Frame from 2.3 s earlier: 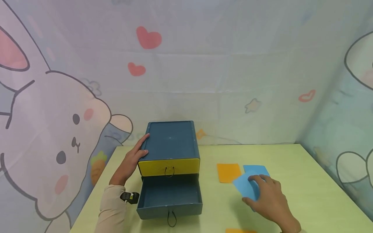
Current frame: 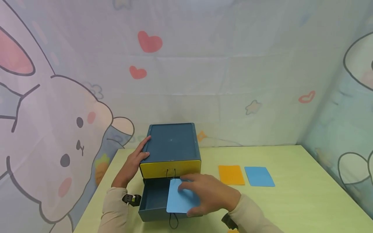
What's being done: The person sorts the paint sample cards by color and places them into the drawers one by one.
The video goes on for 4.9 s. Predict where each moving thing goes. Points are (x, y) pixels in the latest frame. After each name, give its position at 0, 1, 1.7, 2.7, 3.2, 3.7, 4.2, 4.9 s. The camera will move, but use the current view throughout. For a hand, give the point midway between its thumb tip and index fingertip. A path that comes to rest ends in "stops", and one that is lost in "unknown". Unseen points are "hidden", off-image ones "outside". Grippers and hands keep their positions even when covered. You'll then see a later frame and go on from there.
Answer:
blue sample card: (259, 177) (259, 177) (259, 177) (259, 177) (257, 174) (258, 175) (256, 175) (238, 174)
right hand: (182, 197) (182, 195) (190, 188) (242, 173) (248, 172) (250, 172) (249, 173) (232, 176)

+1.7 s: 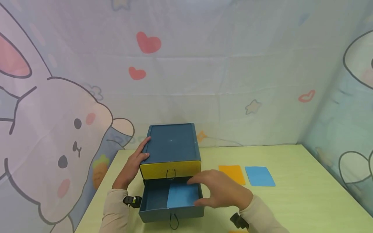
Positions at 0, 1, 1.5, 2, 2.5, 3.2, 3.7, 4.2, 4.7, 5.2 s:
blue sample card: (260, 176) (260, 176) (256, 174) (257, 174) (256, 175) (237, 174) (226, 178) (205, 195) (185, 200) (182, 195)
right hand: (190, 188) (242, 173) (248, 172) (251, 172) (250, 173) (232, 176) (223, 182) (206, 199) (187, 203) (184, 196)

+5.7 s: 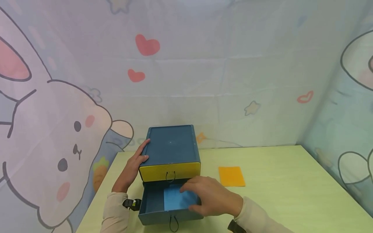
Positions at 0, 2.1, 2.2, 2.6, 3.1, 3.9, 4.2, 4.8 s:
dark blue drawer: (169, 205) (169, 205) (172, 203) (172, 203) (171, 201) (171, 192) (172, 189) (171, 186)
right hand: (183, 195) (169, 228) (168, 225) (168, 222) (167, 218) (168, 201) (169, 196) (170, 190)

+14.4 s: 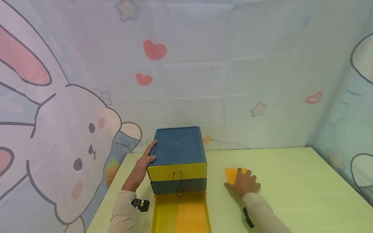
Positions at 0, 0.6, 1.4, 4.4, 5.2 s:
orange sample card: (236, 177) (234, 177) (228, 195) (189, 204) hidden
right hand: (229, 174) (229, 176) (224, 198) (173, 220) unknown

